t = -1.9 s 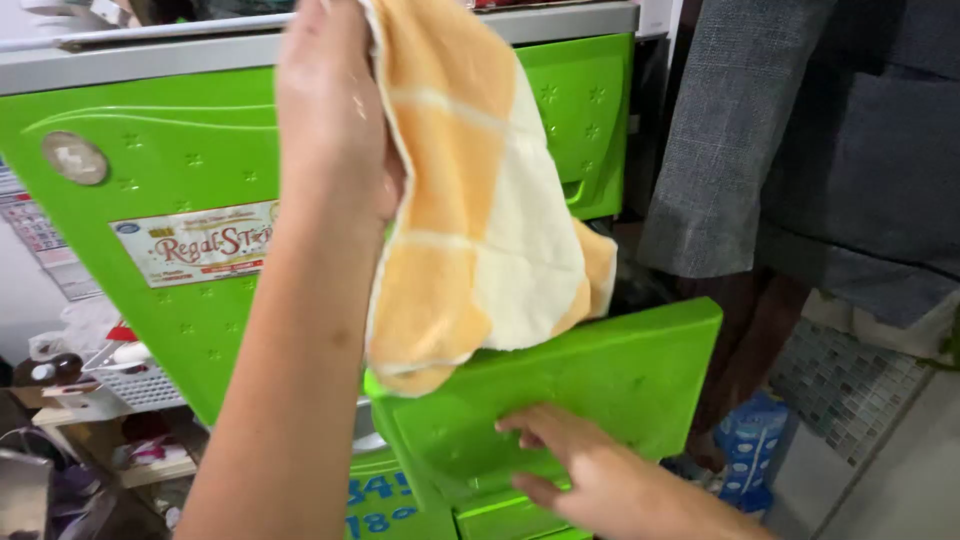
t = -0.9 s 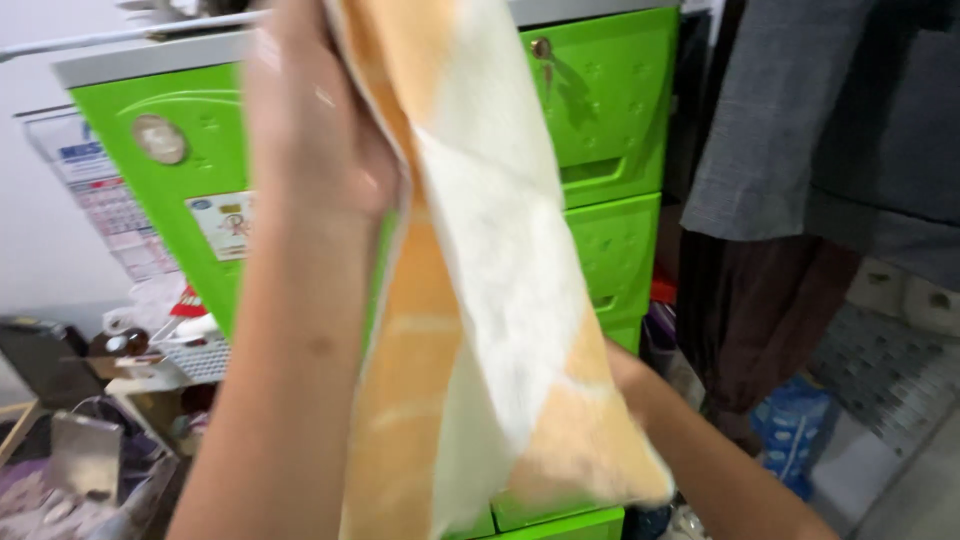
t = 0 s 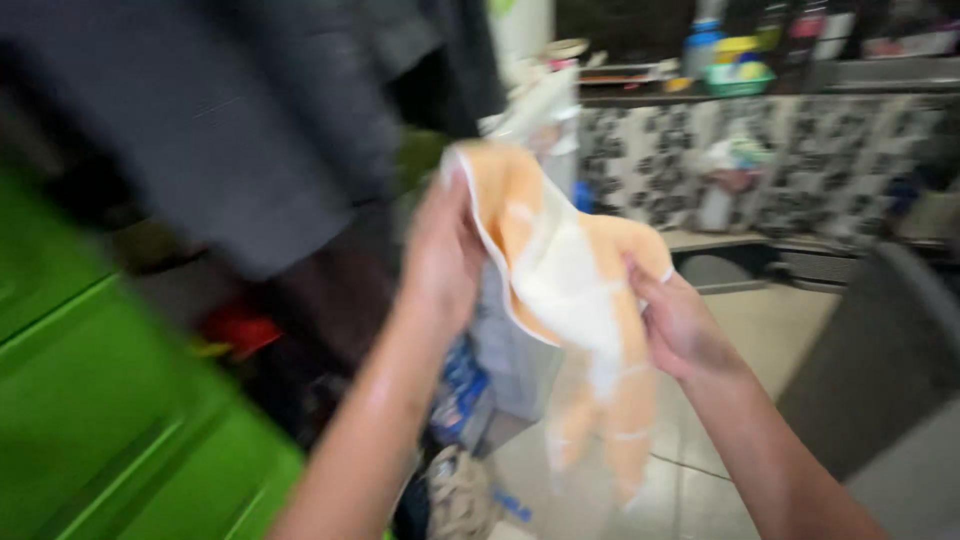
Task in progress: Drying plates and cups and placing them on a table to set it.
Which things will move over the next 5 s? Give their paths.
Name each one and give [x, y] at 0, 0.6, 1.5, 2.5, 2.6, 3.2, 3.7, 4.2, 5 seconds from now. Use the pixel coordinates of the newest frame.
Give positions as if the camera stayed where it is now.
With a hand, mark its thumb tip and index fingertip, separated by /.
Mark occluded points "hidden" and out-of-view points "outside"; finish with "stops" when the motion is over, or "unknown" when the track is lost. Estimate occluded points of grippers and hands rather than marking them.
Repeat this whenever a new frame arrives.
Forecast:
orange and white towel: [573, 300] [733, 246] [759, 156] [825, 87] [830, 76] [862, 25] [900, 14] [912, 12] outside
left hand: [458, 179]/[489, 164] [669, 210]/[677, 204] [725, 130]/[746, 127] [768, 49]/[795, 64] [779, 43]/[793, 53] [828, 11]/outside outside outside outside
right hand: [628, 263]/[602, 246] [815, 188]/[801, 192] [724, 109]/[726, 118] [864, 51]/[862, 54] [867, 44]/[871, 43] [909, 14]/[923, 5] outside outside outside

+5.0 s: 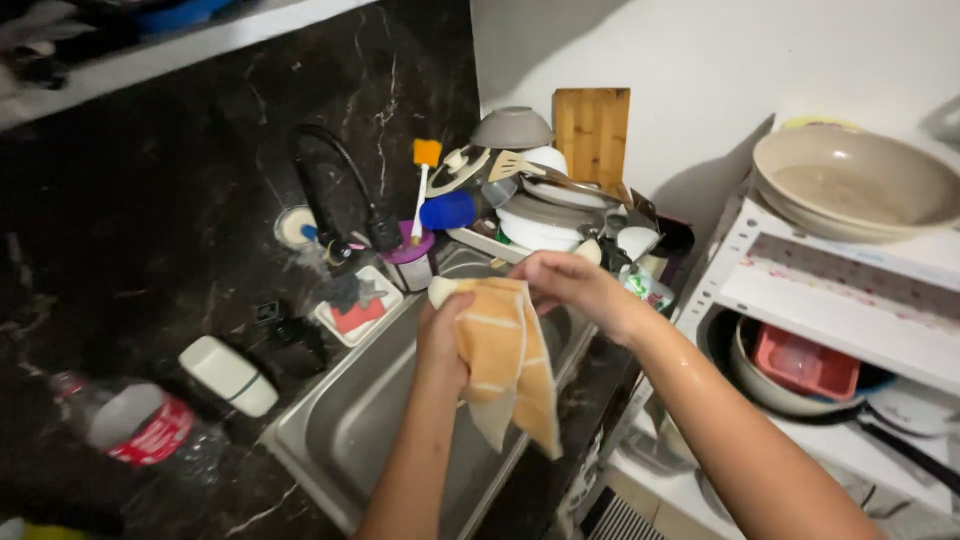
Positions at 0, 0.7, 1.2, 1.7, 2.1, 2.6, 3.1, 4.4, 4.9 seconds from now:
orange and white towel: [502, 353] [536, 281] [547, 261] [545, 271] [545, 287] [532, 302] [516, 297] [525, 343] outside
gray plate: [547, 212] [547, 212] [538, 200] [557, 205] [554, 226] [537, 233] [533, 226] [552, 254] [510, 522]
left hand: [469, 295]/[471, 282] [521, 225]/[530, 232] [532, 219]/[543, 226] [547, 212]/[554, 219] [535, 216]/[533, 219] [512, 241]/[512, 245] [497, 238]/[494, 242] [482, 273]/[483, 272] [414, 431]/[431, 420]
right hand: [528, 273]/[512, 279] [552, 201]/[547, 200] [549, 212]/[546, 211] [522, 218]/[508, 210] [519, 228]/[492, 219] [516, 213]/[490, 203] [527, 205]/[500, 197] [562, 282]/[520, 249] [529, 428]/[504, 387]

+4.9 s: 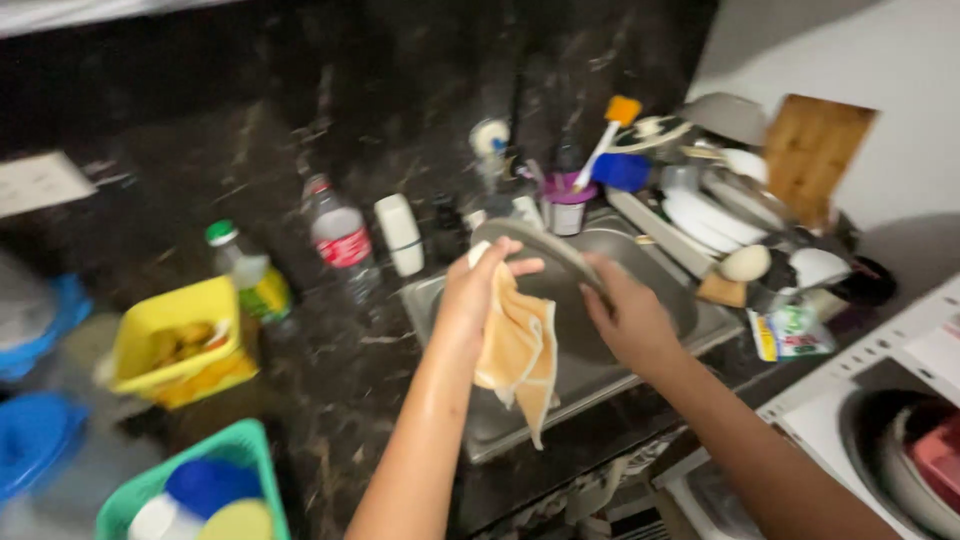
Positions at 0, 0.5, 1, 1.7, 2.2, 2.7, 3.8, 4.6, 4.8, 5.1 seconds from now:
orange and white towel: [518, 345] [379, 478] [374, 479] [425, 366] [452, 304] [472, 317] [387, 396] [383, 367] [416, 310] [435, 313]
gray plate: [543, 264] [466, 376] [444, 397] [437, 398] [437, 398] [430, 386] [382, 368] [381, 372] [383, 382] [388, 382]
left hand: [503, 242]/[516, 248] [305, 370]/[339, 353] [288, 390]/[318, 373] [368, 299]/[359, 278] [371, 355]/[354, 355] [407, 426]/[363, 424] [319, 400]/[327, 386] [298, 401]/[323, 377] [285, 412]/[317, 388] [301, 434]/[343, 407]
right hand: [584, 297]/[579, 259] [523, 341]/[521, 334] [493, 367]/[489, 361] [486, 313]/[447, 323] [457, 275]/[442, 262] [455, 285]/[448, 275] [396, 432]/[352, 381] [401, 382]/[363, 341] [423, 327]/[419, 286] [435, 322]/[427, 307]

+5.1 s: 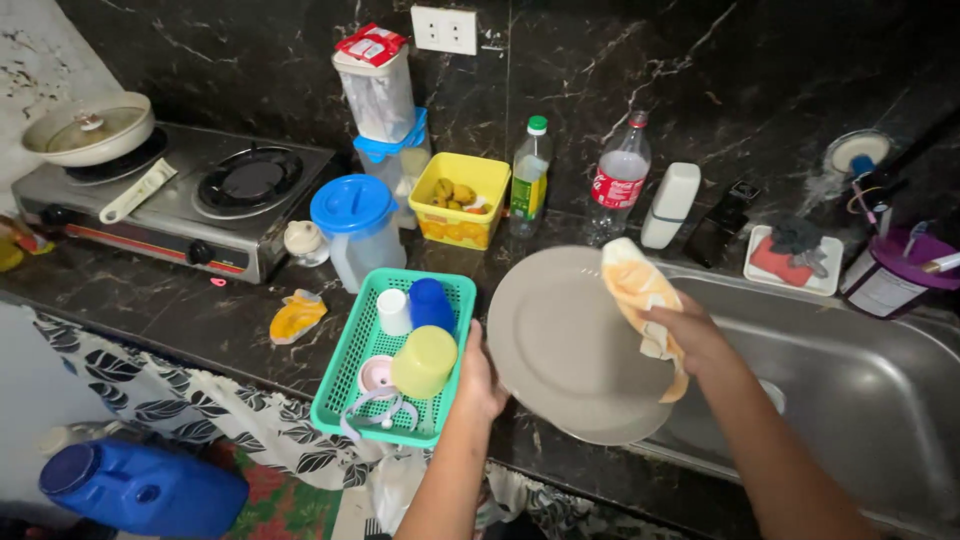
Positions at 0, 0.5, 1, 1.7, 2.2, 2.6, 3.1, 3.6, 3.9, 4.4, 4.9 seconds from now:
orange and white towel: [645, 305] [681, 319] [648, 326] [635, 325] [713, 349] [720, 354] [658, 386] [650, 381] [667, 367] [591, 321] [651, 304]
gray plate: [581, 339] [595, 330] [561, 342] [526, 313] [483, 304] [477, 298] [478, 324] stops
gray plate: [607, 432] [607, 432] [607, 432] [607, 432] [607, 432] [607, 432] [597, 378] [622, 381] [653, 370] [753, 321] [720, 445]
green basket with cups: [396, 357] [391, 357] [349, 337] [305, 346] stops
left hand: [479, 326]/[518, 328] [430, 386]/[444, 368] [343, 382]/[355, 368] [478, 343]/[475, 331] [464, 348]/[443, 347] [464, 341]/[451, 344] [533, 368]/[526, 364] [526, 367]/[524, 366] [531, 359]/[534, 354] [551, 308]/[565, 295] [510, 340]/[529, 324]
right hand: [640, 312]/[639, 294] [673, 318]/[678, 303] [640, 325]/[645, 306] [631, 312]/[637, 302] [717, 331]/[719, 320] [731, 330]/[709, 331] [652, 357]/[647, 355] [642, 353]/[631, 352] [663, 334]/[650, 335] [591, 333]/[610, 278] [637, 315]/[661, 259]

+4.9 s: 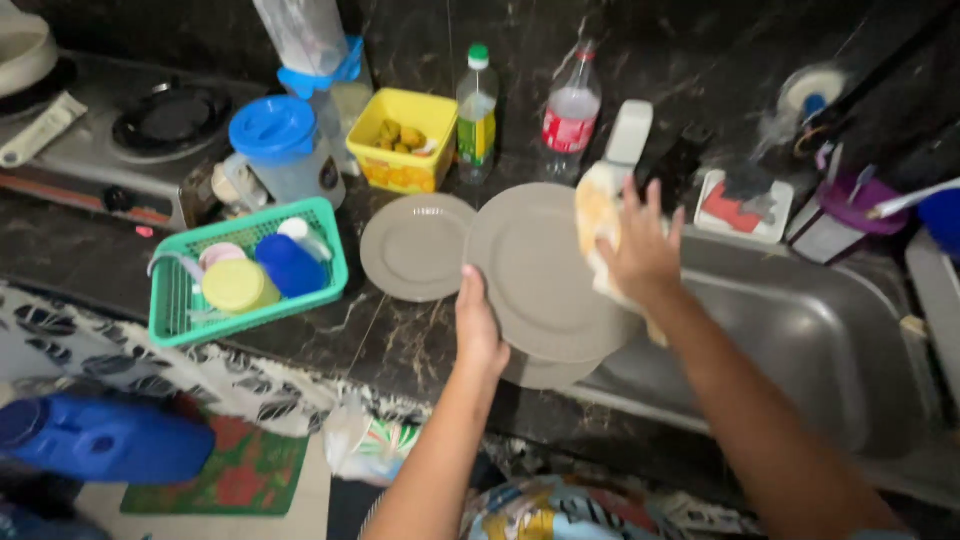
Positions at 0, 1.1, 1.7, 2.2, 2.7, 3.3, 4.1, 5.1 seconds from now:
orange and white towel: [605, 233] [609, 276] [570, 352] [658, 353] [654, 337] [540, 266] [538, 297] [587, 328]
gray plate: [552, 273] [564, 323] [561, 332] [596, 284] [584, 284] [545, 226] [485, 212] [424, 248]
left hand: [462, 267]/[484, 254] [468, 294]/[498, 286] [466, 294]/[486, 288] [466, 290]/[489, 293] [460, 265]/[478, 248] [526, 243]/[525, 221] [484, 236]/[494, 226] [455, 311]/[472, 287]
right hand: [591, 244]/[615, 187] [532, 283]/[536, 237] [533, 387]/[508, 334] [646, 276]/[634, 248] [695, 284]/[644, 280] [511, 257]/[512, 233] [577, 257]/[559, 239] [629, 274]/[580, 273]

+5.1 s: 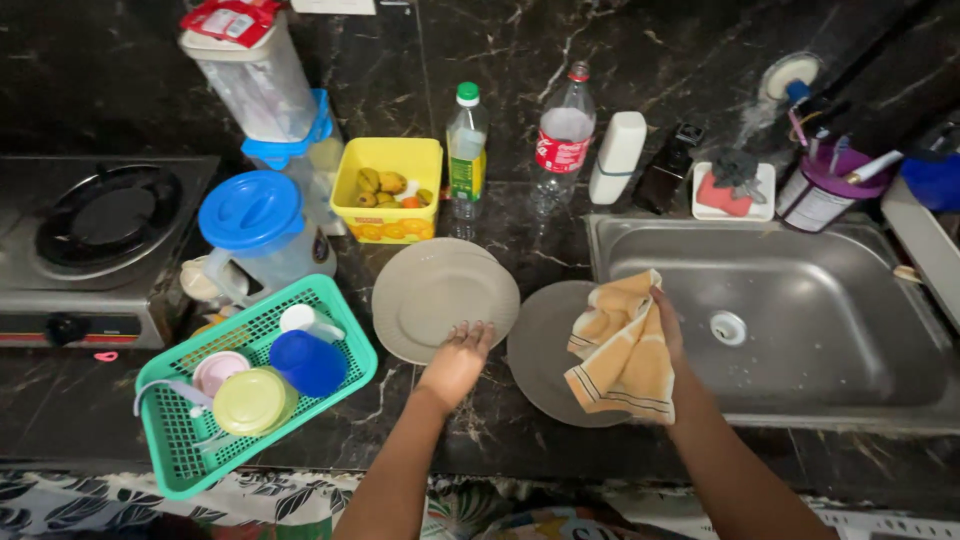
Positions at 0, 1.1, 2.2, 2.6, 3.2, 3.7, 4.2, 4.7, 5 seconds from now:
orange and white towel: [626, 348] [697, 307] [594, 288] [624, 363] [592, 292] [575, 236] [561, 283] [500, 289] [545, 255]
gray plate: [446, 306] [410, 310] stops
gray plate: [570, 354] [573, 351] [544, 369] [528, 295] [516, 284] [476, 323] [368, 367] [464, 352] [406, 391]
left hand: [474, 354]/[486, 325] [498, 339]/[499, 344] [456, 312]/[478, 308] [429, 292]/[446, 281] [562, 329]/[557, 259] [526, 327]/[518, 249] [444, 314]/[433, 256] [470, 308]/[477, 274] [456, 323]/[457, 285]
right hand: [655, 285]/[604, 293] [735, 245]/[666, 243] [576, 234]/[573, 252] [624, 260]/[587, 261] [589, 229]/[557, 239] [577, 188]/[558, 187] [557, 277]/[553, 259] [469, 269]/[499, 211] [538, 203]/[544, 208]

